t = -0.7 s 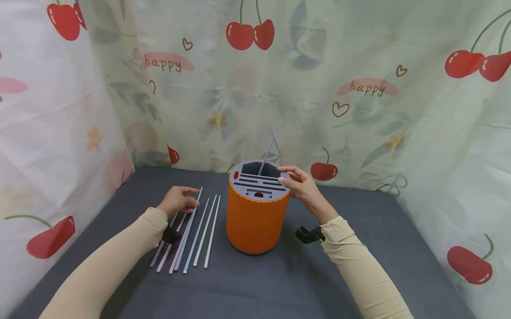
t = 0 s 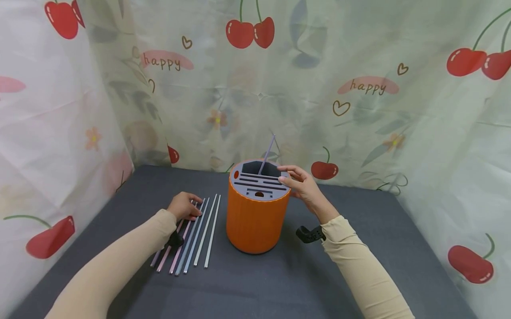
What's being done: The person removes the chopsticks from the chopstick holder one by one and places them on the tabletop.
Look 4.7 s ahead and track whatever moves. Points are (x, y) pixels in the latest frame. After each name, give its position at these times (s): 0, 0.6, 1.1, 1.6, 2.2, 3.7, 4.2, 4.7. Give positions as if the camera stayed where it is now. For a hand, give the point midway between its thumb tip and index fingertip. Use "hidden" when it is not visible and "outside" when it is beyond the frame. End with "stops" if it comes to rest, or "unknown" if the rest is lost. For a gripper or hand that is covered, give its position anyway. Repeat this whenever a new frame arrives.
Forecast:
light purple chopstick: (266, 158) (266, 158) (266, 158) (266, 158) (266, 158) (171, 171) (157, 227) (159, 234)
left hand: (204, 206) (204, 207) (206, 184) (244, 124) (270, 144) (178, 133) (174, 192) (177, 200)

